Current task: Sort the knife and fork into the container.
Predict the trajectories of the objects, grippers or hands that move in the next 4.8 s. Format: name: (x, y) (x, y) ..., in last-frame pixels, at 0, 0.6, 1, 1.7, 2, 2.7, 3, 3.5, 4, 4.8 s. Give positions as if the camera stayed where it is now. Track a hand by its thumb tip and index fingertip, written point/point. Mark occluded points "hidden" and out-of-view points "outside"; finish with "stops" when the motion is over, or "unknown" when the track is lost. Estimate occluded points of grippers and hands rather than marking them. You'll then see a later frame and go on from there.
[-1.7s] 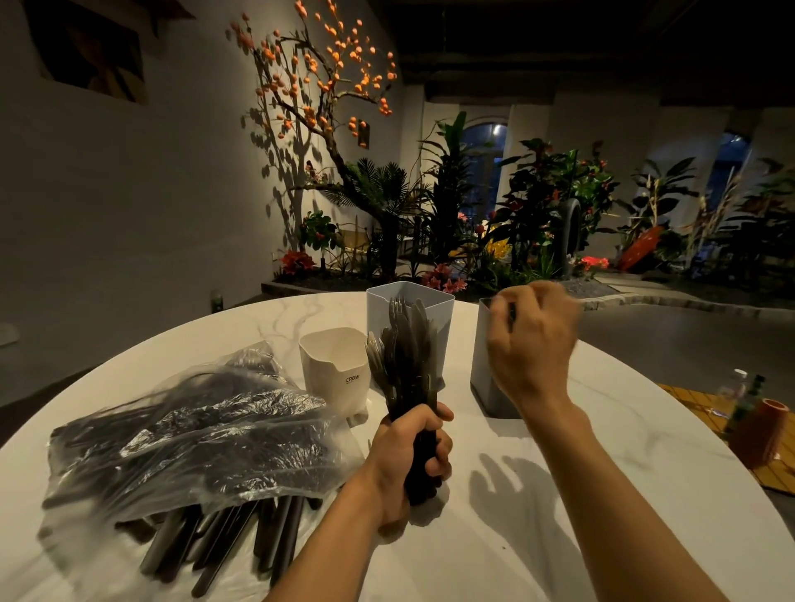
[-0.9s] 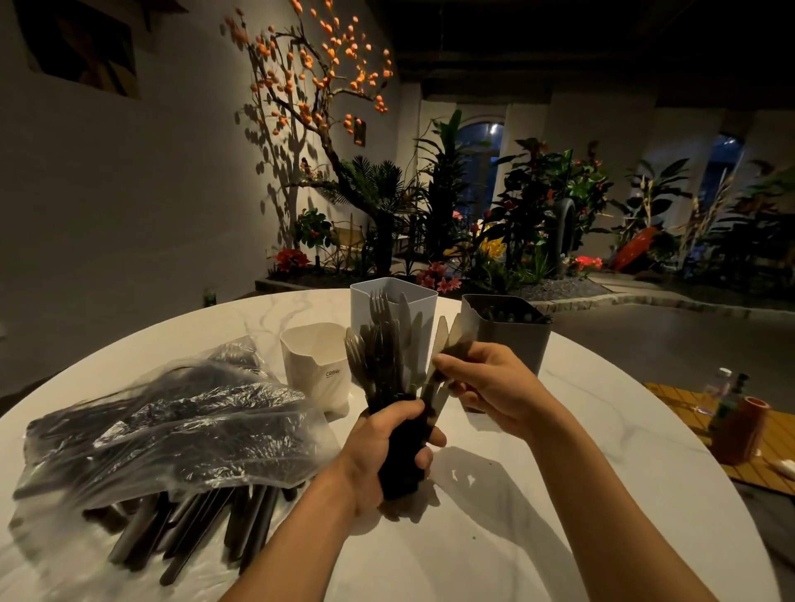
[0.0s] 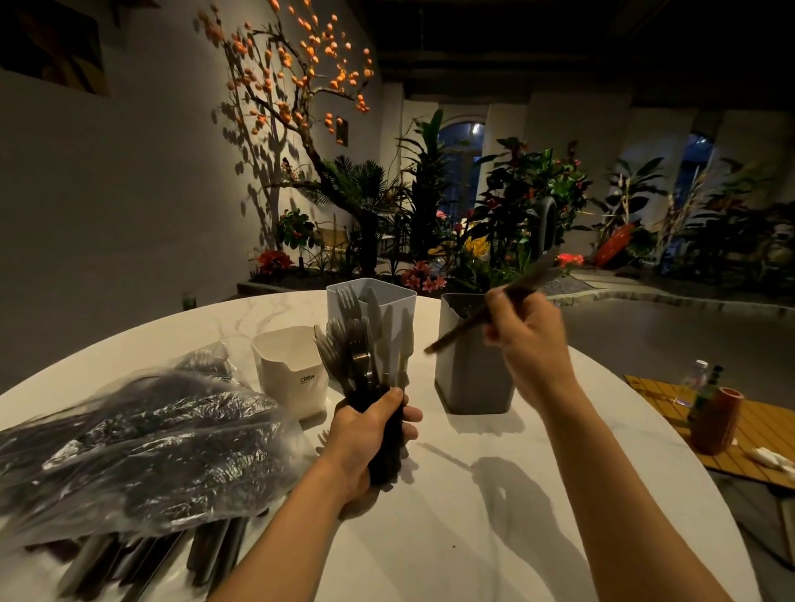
pair of black plastic knives: hidden hidden hidden (403, 373) (415, 365) (498, 291) (533, 270) (503, 298) (541, 270) hidden
right hand: (496, 293)/(485, 300) (485, 309)/(501, 314) (490, 299)/(490, 268) (383, 371)/(385, 383) (395, 363)/(398, 378) (494, 267)/(484, 281) (526, 253)/(515, 271) (487, 295)/(497, 311) (531, 253)/(522, 270) (490, 284)/(506, 258)

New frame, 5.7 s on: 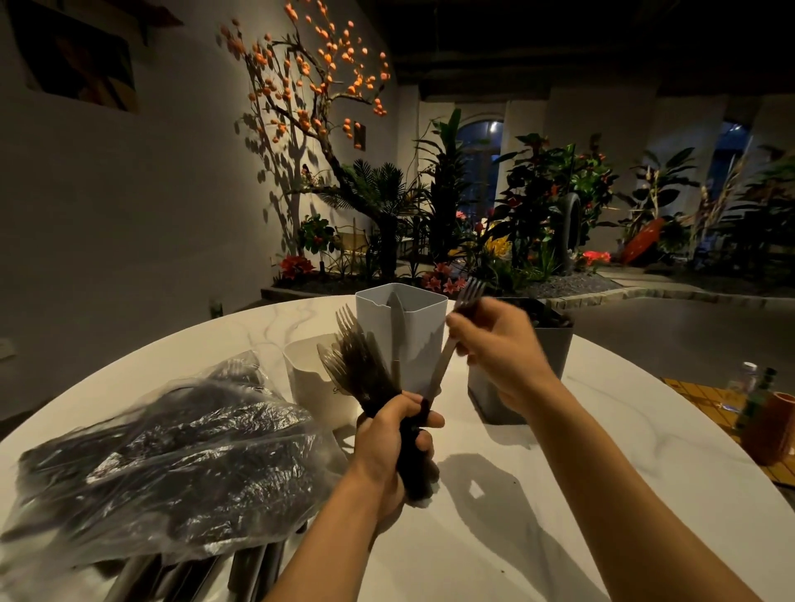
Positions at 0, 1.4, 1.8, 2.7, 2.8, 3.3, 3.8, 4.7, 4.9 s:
few black plastic knives: hidden (414, 359) (420, 362) (444, 346) (449, 341) (445, 349) (513, 289) (538, 303) hidden
left hand: (421, 404)/(426, 406) (426, 409)/(434, 418) (432, 408)/(439, 419) (422, 393)/(441, 404) (426, 395)/(438, 410) (428, 393)/(439, 409) (430, 395)/(444, 404) (431, 397)/(447, 408) (432, 397)/(446, 410)
right hand: (450, 319)/(444, 317) (391, 358)/(390, 370) (400, 362)/(395, 368) (441, 331)/(429, 346) (450, 321)/(443, 329) (440, 343)/(432, 349) (506, 279)/(494, 286) (526, 293)/(567, 236) (512, 309)/(530, 290)

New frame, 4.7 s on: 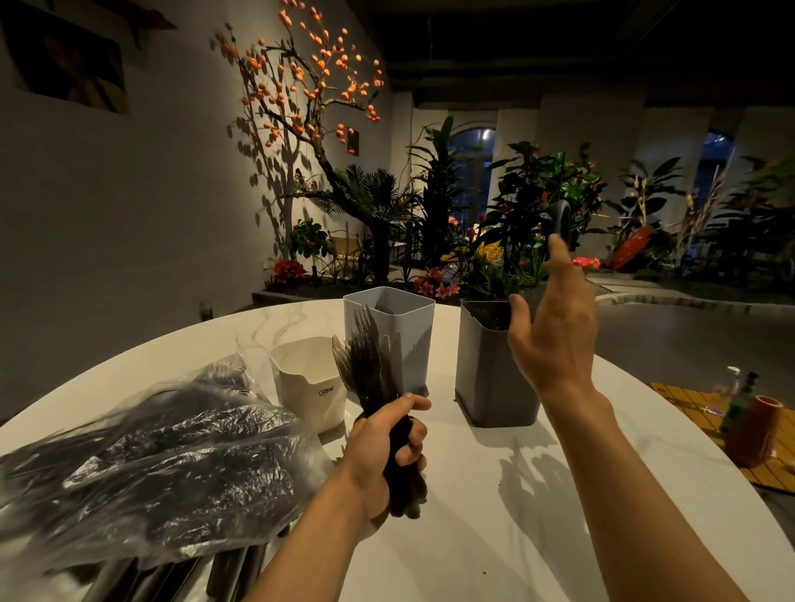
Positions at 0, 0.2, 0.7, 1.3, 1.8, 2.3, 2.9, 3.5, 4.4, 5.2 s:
few black plastic knives: hidden hidden hidden (415, 374) (436, 359) (549, 282) (534, 295) hidden hidden hidden
black plastic knife: hidden hidden hidden hidden hidden hidden hidden hidden (414, 377) (461, 337)
left hand: (416, 400)/(432, 411) (417, 400)/(431, 413) (410, 411)/(415, 426) (408, 409)/(425, 412) (410, 398)/(420, 410) (413, 405)/(421, 414) (407, 409)/(423, 413) (407, 413)/(428, 413) (406, 399)/(433, 413) (407, 393)/(418, 406)
right hand: (510, 296)/(549, 241) (497, 312)/(515, 294) (369, 366)/(381, 362) (420, 347)/(410, 356) (428, 341)/(424, 347) (545, 269)/(540, 275) (523, 300)/(571, 246) (490, 311)/(500, 280) (401, 371)/(405, 369) (481, 301)/(509, 249)

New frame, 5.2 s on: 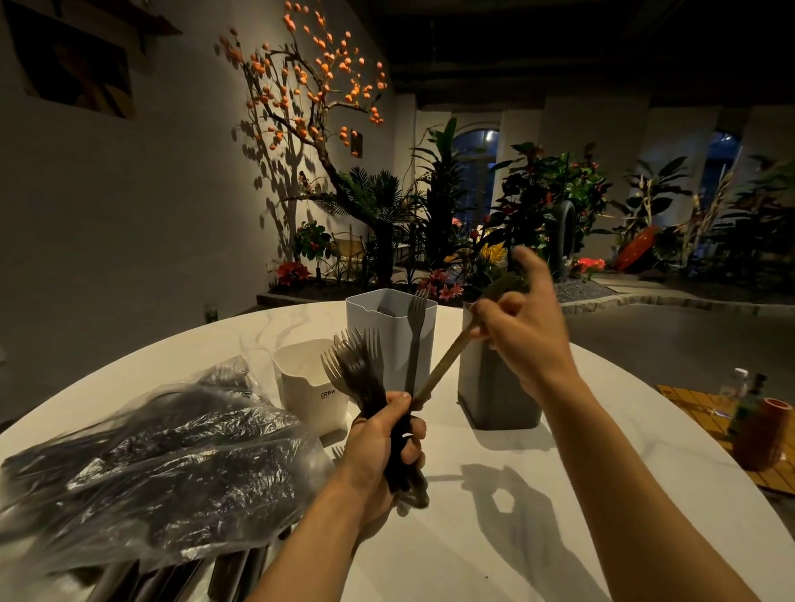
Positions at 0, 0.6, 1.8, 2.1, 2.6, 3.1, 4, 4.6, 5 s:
black plastic knife: (463, 339) (514, 310) hidden hidden hidden hidden hidden hidden hidden
few black plastic forks: hidden hidden (407, 368) (427, 364) (449, 272) (419, 296) hidden hidden hidden
few black plastic forks: hidden hidden hidden hidden hidden hidden (389, 388) (423, 355) (391, 362)
left hand: (409, 396)/(420, 409) (412, 398)/(425, 411) (405, 411)/(427, 422) (404, 410)/(427, 413) (404, 413)/(419, 413) (404, 409)/(410, 416) (402, 414)/(421, 420) (405, 402)/(426, 402) (397, 404)/(422, 422)
right hand: (483, 303)/(511, 251) (529, 306)/(518, 276) (385, 367)/(390, 380) (411, 371)/(415, 380) (441, 262)/(434, 262) (407, 293)/(421, 308) (376, 377)/(376, 383) (410, 336)/(408, 330) (367, 362)/(381, 374)

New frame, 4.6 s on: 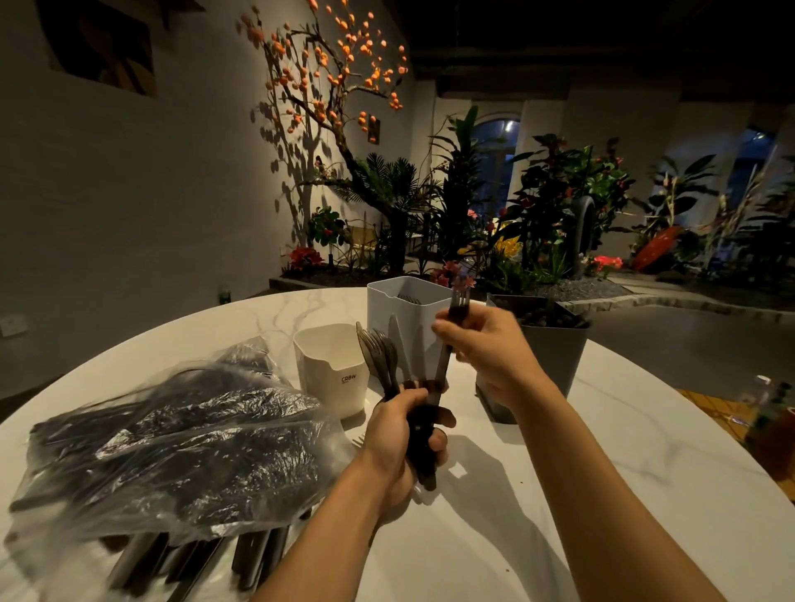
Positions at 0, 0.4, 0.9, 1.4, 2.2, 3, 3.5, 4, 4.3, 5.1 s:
bundle of black plastic cutlery: (401, 398) (401, 397) (404, 398) (392, 394) (384, 392) (384, 393) (383, 393) (390, 405) (392, 400) (392, 385)
few black plastic forks: (447, 344) (414, 349) (420, 356) (441, 334) (450, 260) (435, 274) (423, 271) hidden hidden hidden
black plastic fork: hidden hidden hidden hidden hidden hidden hidden hidden (378, 376) (458, 271)
left hand: (426, 390)/(447, 392) (417, 392)/(443, 411) (405, 370)/(440, 407) (419, 370)/(436, 397) (403, 367)/(421, 385) (404, 369)/(422, 386) (405, 370)/(426, 388) (406, 380)/(409, 401) (406, 378)/(412, 403) (403, 365)/(420, 380)
right hand: (435, 324)/(432, 317) (390, 348)/(404, 361) (396, 359)/(406, 373) (438, 316)/(434, 328) (440, 253)/(437, 262) (443, 257)/(458, 238) (434, 267)/(428, 229) (335, 352)/(369, 343) (353, 360)/(374, 358) (488, 245)/(484, 240)

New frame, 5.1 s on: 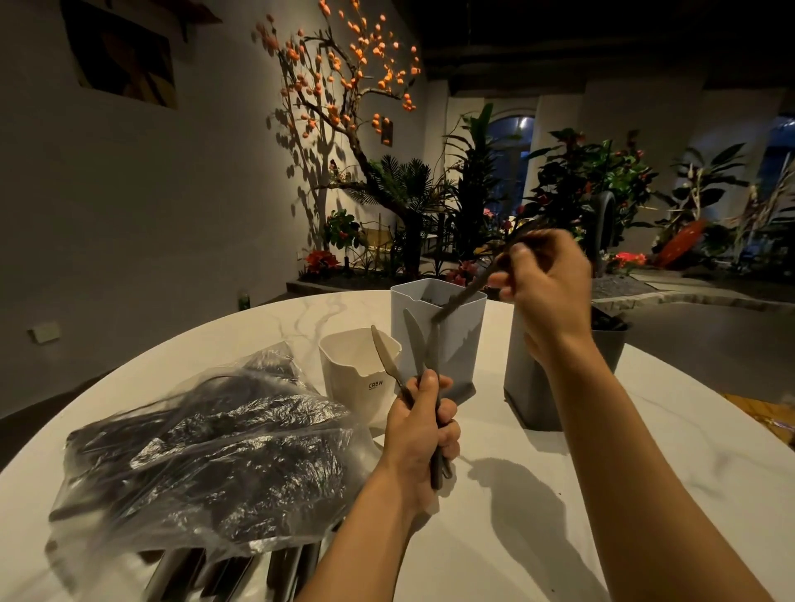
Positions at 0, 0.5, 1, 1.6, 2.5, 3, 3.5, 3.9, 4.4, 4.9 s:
bundle of black plastic cutlery: (421, 391) (426, 392) (424, 392) (425, 390) (454, 386) (511, 340) (633, 265) (584, 309) hidden hidden
black plastic fork: (488, 273) (464, 287) (456, 286) (446, 285) hidden hidden hidden hidden hidden hidden
left hand: (432, 371)/(450, 386) (436, 371)/(457, 387) (436, 371)/(457, 387) (434, 374)/(458, 390) (448, 392)/(465, 423) (487, 408)/(486, 432) (483, 409)/(482, 437) (484, 409)/(485, 431) (484, 410)/(487, 433) (511, 422)/(506, 444)
right hand: (520, 245)/(515, 240) (480, 272)/(470, 265) (494, 259)/(488, 257) (443, 288)/(445, 275) (437, 369)/(435, 371) (503, 312)/(500, 317) (624, 244)/(626, 242) (564, 315)/(584, 313) (577, 298)/(604, 257) (555, 304)/(574, 260)

